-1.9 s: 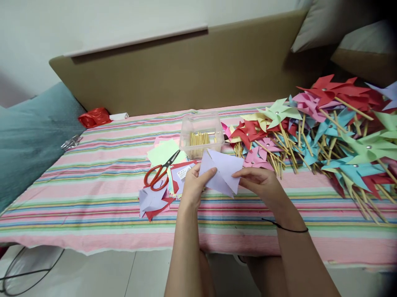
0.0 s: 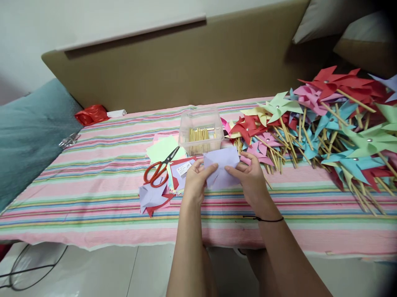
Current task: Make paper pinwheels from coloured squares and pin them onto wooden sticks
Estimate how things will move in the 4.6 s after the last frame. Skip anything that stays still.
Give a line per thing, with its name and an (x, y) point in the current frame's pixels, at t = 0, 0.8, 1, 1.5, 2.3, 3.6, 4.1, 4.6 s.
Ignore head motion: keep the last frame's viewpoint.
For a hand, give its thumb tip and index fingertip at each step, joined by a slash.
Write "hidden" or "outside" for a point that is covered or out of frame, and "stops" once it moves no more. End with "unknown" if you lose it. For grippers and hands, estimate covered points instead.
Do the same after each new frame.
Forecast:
lavender pinwheel paper: (221, 167) (224, 185) (226, 186) (226, 186) (225, 187) (224, 175) stops
left hand: (219, 162)/(214, 159) (219, 167)/(215, 164) (226, 178)/(217, 167) (227, 180)/(218, 172) (225, 181)/(218, 172) (227, 169)/(212, 160) (227, 171)/(212, 160) (226, 168)/(213, 160)
right hand: (226, 166)/(241, 154) (226, 184)/(230, 163) (227, 183)/(231, 161) (227, 185)/(231, 162) (227, 185)/(229, 161) (226, 172)/(237, 157) stops

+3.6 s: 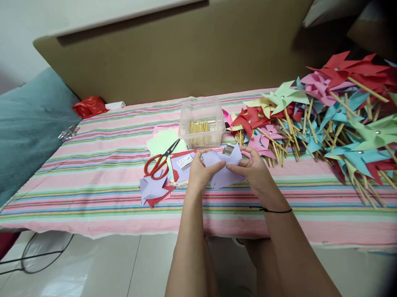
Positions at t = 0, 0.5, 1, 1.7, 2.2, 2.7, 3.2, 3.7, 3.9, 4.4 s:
lavender pinwheel paper: (224, 167) (224, 168) (224, 166) (223, 168) (228, 162) (230, 160) (229, 161) (226, 165) stops
left hand: (228, 161)/(212, 152) (227, 163)/(213, 153) (226, 160)/(214, 153) (225, 161)/(210, 151) (213, 153)/(200, 147) (218, 153)/(209, 147) (228, 161)/(212, 153) stops
right hand: (227, 164)/(238, 150) (227, 166)/(237, 150) (227, 164)/(236, 150) (226, 164)/(236, 150) (232, 159)/(244, 148) (232, 158)/(246, 148) (230, 159)/(243, 148) (228, 162)/(240, 149) stops

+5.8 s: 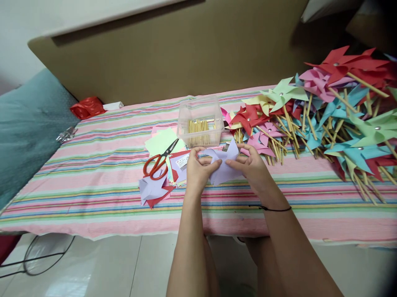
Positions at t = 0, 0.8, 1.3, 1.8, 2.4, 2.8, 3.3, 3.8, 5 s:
lavender pinwheel paper: (223, 163) (215, 159) (210, 152) (219, 151) (223, 151) (224, 152) (228, 167) (215, 165) (205, 155)
left hand: (224, 159)/(206, 151) (214, 156)/(197, 151) (210, 150)/(193, 151) (220, 152)/(198, 152) (222, 152)/(200, 151) (223, 153)/(201, 151) (230, 169)/(212, 157) (216, 165)/(198, 155) (205, 155)/(185, 151)
right hand: (226, 160)/(236, 147) (234, 153)/(240, 140) (216, 163)/(217, 162) (223, 154)/(237, 152) (224, 153)/(246, 144) (224, 154)/(244, 145) (229, 171)/(238, 152) (229, 160)/(233, 150) (231, 152)/(237, 150)

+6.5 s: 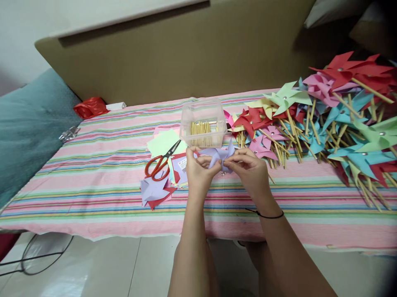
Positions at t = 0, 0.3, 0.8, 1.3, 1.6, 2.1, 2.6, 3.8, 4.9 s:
lavender pinwheel paper: (221, 157) (220, 157) (222, 157) (223, 157) (224, 157) (224, 161) (225, 162) (189, 155) (173, 163)
left hand: (223, 160)/(201, 153) (222, 160)/(201, 153) (224, 161)/(203, 154) (224, 160)/(203, 153) (225, 160)/(203, 153) (224, 163)/(205, 155) (226, 164)/(206, 155) (187, 153)/(177, 152) (165, 157)/(161, 156)
right hand: (224, 162)/(224, 162) (224, 162)/(224, 163) (225, 162)/(226, 163) (227, 162)/(230, 161) (226, 162)/(243, 148) (225, 164)/(242, 145) (225, 163)/(240, 144) (217, 132)/(218, 131) (189, 123)/(193, 123)

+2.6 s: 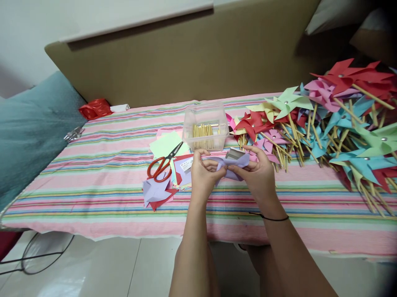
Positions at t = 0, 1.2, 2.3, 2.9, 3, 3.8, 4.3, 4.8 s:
lavender pinwheel paper: (228, 164) (192, 157) (176, 164) (185, 161) (187, 162) (202, 168) (202, 168) (204, 166)
wooden stick: hidden hidden hidden (197, 144) (203, 153) (213, 165) (214, 165) (217, 164)
left hand: (228, 166)/(209, 157) (191, 154)/(180, 154) (168, 158)/(164, 157) (180, 156)/(175, 149) (182, 156)/(176, 147) (204, 162)/(190, 147) (205, 161)/(190, 146) (209, 159)/(187, 142)
right hand: (227, 165)/(243, 147) (220, 134)/(220, 133) (192, 125)/(196, 125) (199, 145)/(200, 153) (207, 159)/(206, 166) (225, 173)/(220, 175) (226, 173)/(221, 172) (230, 173)/(223, 168)

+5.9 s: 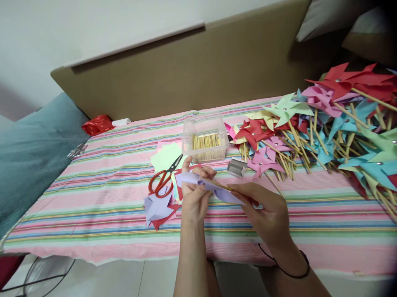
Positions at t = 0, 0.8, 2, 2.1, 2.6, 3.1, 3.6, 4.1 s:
lavender pinwheel paper: (206, 186) (199, 198) (208, 172) (209, 172) (215, 160) (221, 158) (219, 160) (210, 170)
wooden stick: (218, 185) (213, 194) (220, 194) (220, 194) (225, 184) (228, 183) (228, 184) (223, 190)
left hand: (208, 184)/(191, 159) (193, 182)/(189, 167) (210, 170)/(189, 167) (209, 170)/(189, 168) (205, 164)/(189, 162) (213, 168)/(199, 164) (213, 169)/(199, 164) (213, 171)/(195, 161)
right hand: (233, 192)/(226, 189) (231, 198)/(224, 195) (226, 209)/(227, 215) (227, 209)/(227, 215) (229, 202)/(228, 207) (232, 200)/(230, 204) (231, 202)/(230, 206) (231, 209)/(231, 215)

